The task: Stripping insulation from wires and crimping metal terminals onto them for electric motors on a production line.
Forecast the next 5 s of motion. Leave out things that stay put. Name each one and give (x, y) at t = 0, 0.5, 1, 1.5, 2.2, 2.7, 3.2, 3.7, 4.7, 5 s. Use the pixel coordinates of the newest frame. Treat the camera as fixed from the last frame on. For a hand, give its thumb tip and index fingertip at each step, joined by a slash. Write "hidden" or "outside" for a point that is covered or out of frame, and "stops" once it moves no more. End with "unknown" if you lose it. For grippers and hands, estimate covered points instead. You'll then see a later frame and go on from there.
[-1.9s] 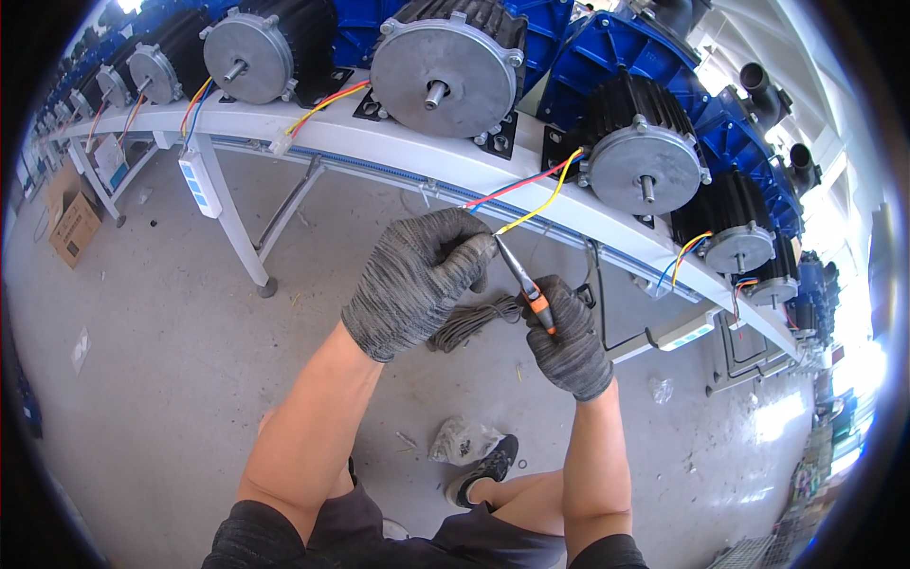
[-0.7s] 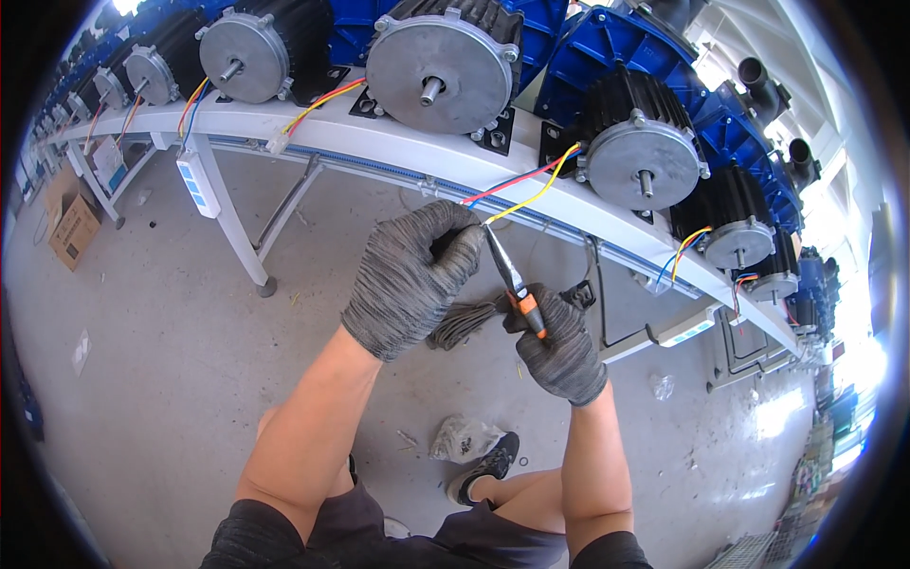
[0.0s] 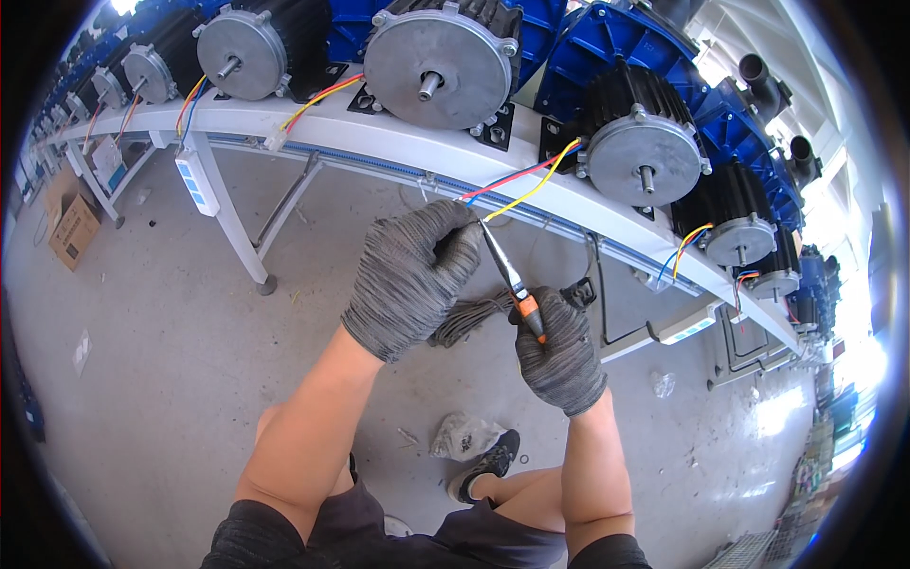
orange-handled needle-nose pliers: (520, 294) (520, 293) (524, 295) (513, 285) (510, 255) (513, 254) (514, 258) (512, 276) (564, 181) (566, 190)
yellow motor wire: (537, 188) (536, 188) (538, 188) (540, 190) (546, 185) (547, 186) (549, 188) (535, 186) (527, 206) (513, 193)
small metal crimp terminal: (481, 220) (476, 221) (482, 223) (488, 224) hidden hidden hidden (478, 220) (492, 245) (457, 230)
left hand: (468, 232)/(470, 220) (467, 230)/(474, 231) (473, 229)/(479, 235) (476, 231)/(482, 235) (478, 235)/(483, 235) (483, 237)/(486, 234) (484, 237)/(489, 233) (474, 229)/(479, 229) (485, 253)/(483, 262) (457, 231)/(452, 253)
right hand: (529, 331)/(529, 311) (526, 334)/(526, 308) (531, 335)/(528, 304) (509, 340)/(505, 309) (511, 306)/(512, 281) (517, 307)/(518, 286) (526, 313)/(517, 296) (529, 327)/(514, 298) (511, 218)/(550, 168) (524, 224)/(550, 177)

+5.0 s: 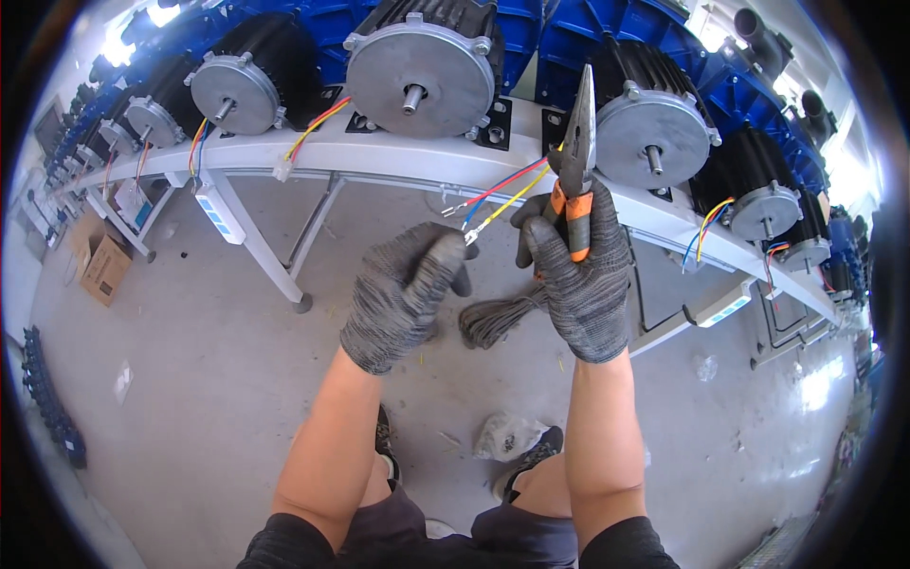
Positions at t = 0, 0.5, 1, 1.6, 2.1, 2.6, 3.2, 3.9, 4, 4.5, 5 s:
orange-handled needle-nose pliers: (574, 182) (585, 238) (560, 305) (529, 437) (536, 435) (543, 433) (555, 372) (533, 184) (537, 183) (545, 203) (529, 250)
yellow motor wire: (522, 192) (520, 178) (520, 171) hidden hidden hidden (529, 174) (511, 209) (516, 211) (579, 155) (566, 145)
blue motor wire: (476, 208) (512, 180) (513, 175) hidden hidden hidden (514, 173) (504, 208) (509, 208) (513, 172) (520, 179)
red motor wire: (512, 176) (508, 177) (508, 190) hidden hidden hidden (516, 183) (504, 201) (510, 203) (571, 158) (531, 178)
small metal crimp terminal: (471, 236) (458, 220) (451, 219) hidden hidden hidden (469, 214) (487, 230) (493, 234) (518, 245) (500, 234)
small metal crimp terminal: hidden hidden hidden hidden hidden hidden (521, 361) (455, 236) (464, 233) (449, 211) (459, 231)
left hand: (467, 239)/(468, 260) (435, 221)/(453, 211) (447, 238)/(459, 198) (394, 242)/(408, 222) (401, 250)/(417, 237) (412, 255)/(429, 248) (513, 368)/(519, 350) (433, 230)/(441, 222) (444, 230)/(452, 220) (429, 213)/(434, 200) (431, 230)/(444, 214)
right hand: (536, 223)/(557, 171) (546, 259)/(556, 229) (541, 315)/(547, 300) (517, 441)/(523, 443) (506, 444)/(511, 437) (524, 437)/(529, 434) (534, 359)/(526, 361) (521, 192)/(528, 178) (522, 192)/(531, 182) (517, 205)/(526, 192) (501, 197)/(500, 216)

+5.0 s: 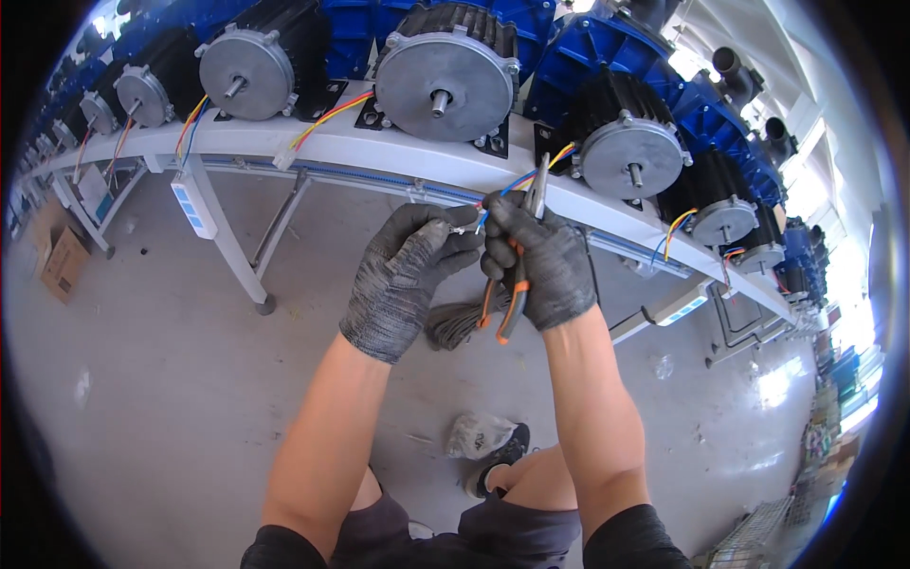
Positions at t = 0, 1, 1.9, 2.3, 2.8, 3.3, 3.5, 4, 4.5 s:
orange-handled needle-nose pliers: (522, 249) (533, 255) (522, 250) (524, 244) (523, 245) (525, 246) (525, 247) (540, 266) (484, 354)
yellow motor wire: (557, 158) (540, 175) (538, 173) (539, 171) (539, 173) (541, 173) (542, 172) (527, 185) (517, 183)
red motor wire: (523, 185) (515, 188) (548, 164) (551, 162) (550, 164) (553, 162) (554, 161) (519, 186) (492, 196)
small metal crimp terminal: (492, 235) (458, 211) hidden hidden hidden hidden hidden hidden hidden
left hand: (438, 227)/(450, 212) (466, 244)/(466, 229) (451, 234)/(454, 230) (460, 238)/(459, 235) (468, 236)/(461, 233) (468, 235)/(462, 230) (469, 237)/(463, 230) (466, 228)/(462, 223) (467, 221)/(466, 220)
right hand: (500, 200)/(495, 217) (520, 213)/(497, 220) (493, 210)/(488, 218) (492, 208)/(488, 223) (489, 214)/(490, 224) (492, 217)/(490, 226) (493, 217)/(492, 227) (540, 219)/(511, 244) (481, 351)/(462, 343)

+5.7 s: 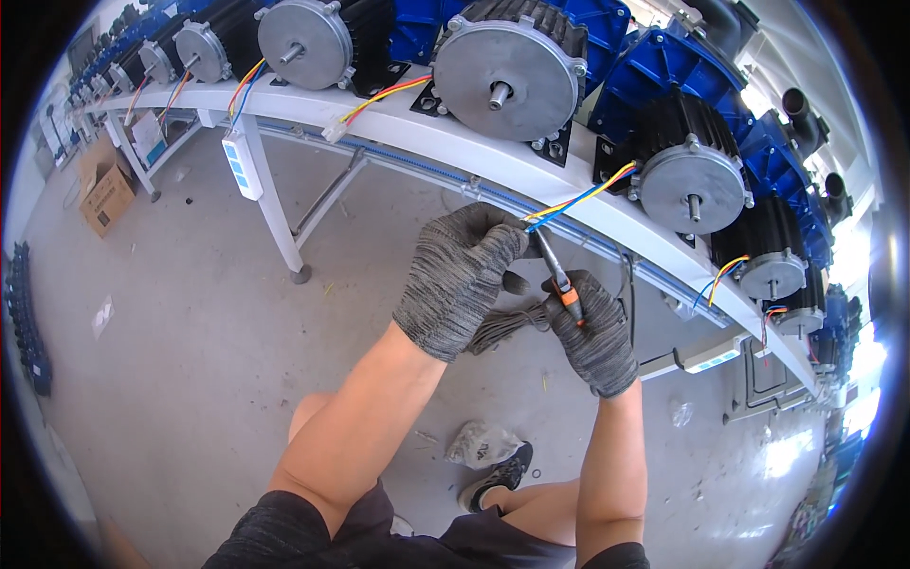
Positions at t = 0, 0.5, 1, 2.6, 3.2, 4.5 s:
right hand: (549, 308)/(557, 287) (550, 308)/(557, 290) (552, 310)/(556, 298) (553, 323)/(555, 312) (558, 337)/(565, 328) (554, 325)/(561, 310)

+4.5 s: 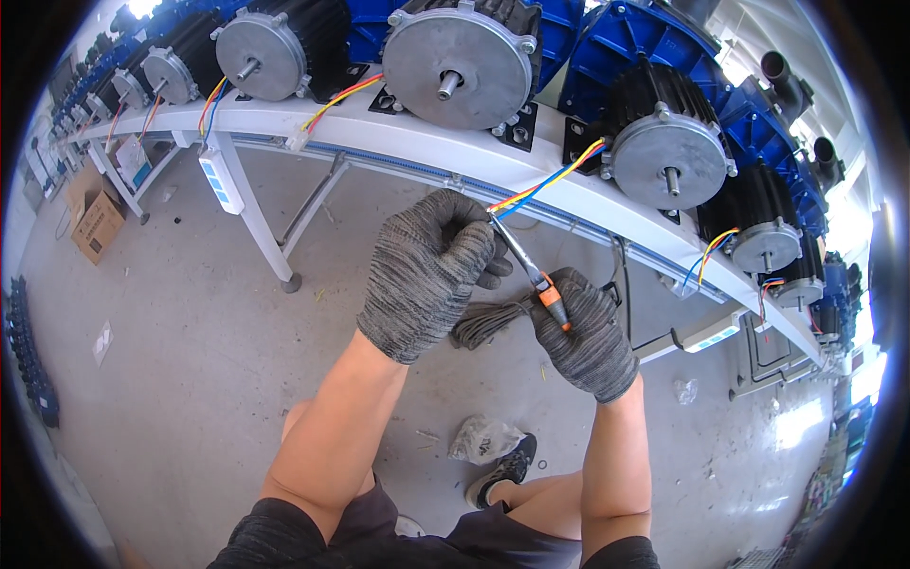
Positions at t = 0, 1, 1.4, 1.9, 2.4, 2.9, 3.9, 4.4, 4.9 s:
left hand: (488, 227)/(491, 226) (489, 223)/(493, 236) (488, 226)/(491, 242) (490, 227)/(493, 240) (491, 223)/(493, 227) (491, 225)/(493, 230) (485, 225)/(485, 223) (483, 223)/(482, 220) (480, 222)/(476, 212)
right hand: (536, 315)/(542, 299) (536, 309)/(540, 291) (536, 307)/(540, 291) (540, 312)/(541, 290) (540, 308)/(540, 293) (537, 316)/(536, 289) (540, 317)/(539, 305) (536, 324)/(533, 307) (546, 329)/(545, 317)

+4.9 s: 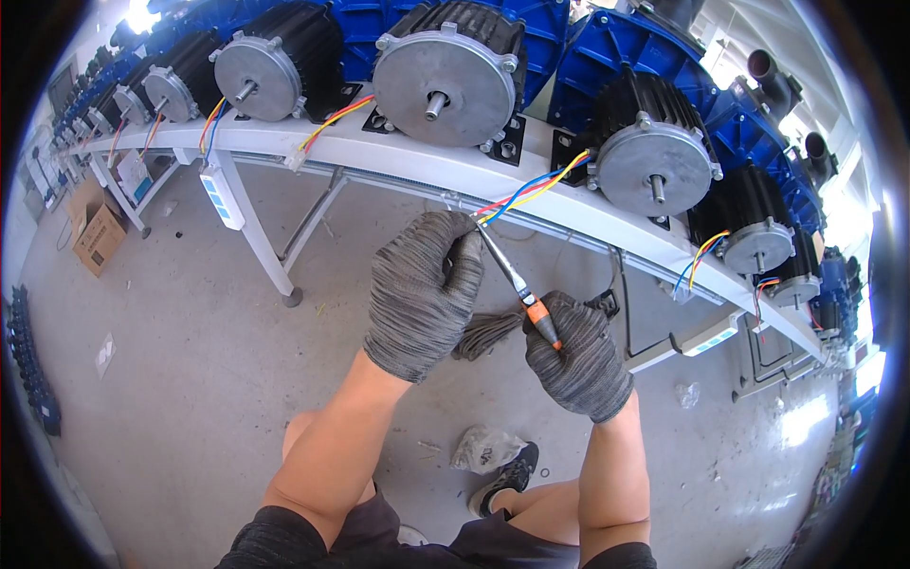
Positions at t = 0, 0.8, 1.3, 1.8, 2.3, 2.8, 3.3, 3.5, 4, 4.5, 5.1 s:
orange-handled needle-nose pliers: (529, 300) (537, 295) (534, 297) (523, 281) (512, 268) (514, 268) (516, 271) (517, 273) (513, 273) (612, 251) (547, 219)
blue motor wire: (529, 185) (532, 190) (531, 192) (536, 189) (535, 193) (533, 197) (536, 198) (536, 198) (535, 199) (521, 206) (522, 229)
small metal crimp terminal: (478, 225) (483, 228) (481, 228) (493, 235) (486, 245) (487, 249) (489, 252) (490, 253) (491, 253) (484, 249) (494, 270)
left hand: (473, 236)/(469, 226) (479, 236)/(485, 238) (479, 238)/(484, 241) (486, 243)/(490, 242) (480, 255)/(484, 253) (483, 255)/(488, 251) (486, 259)/(493, 257) (486, 258)/(493, 258) (488, 258)/(494, 261) (479, 256)/(483, 265) (492, 276)/(489, 286)
right hand: (541, 338)/(540, 327) (545, 333)/(542, 319) (542, 331)/(541, 321) (527, 330)/(510, 301) (518, 310)/(512, 287) (521, 315)/(521, 298) (527, 314)/(522, 299) (530, 315)/(521, 304) (522, 316)/(514, 300) (568, 281)/(576, 258) (510, 246)/(524, 196)

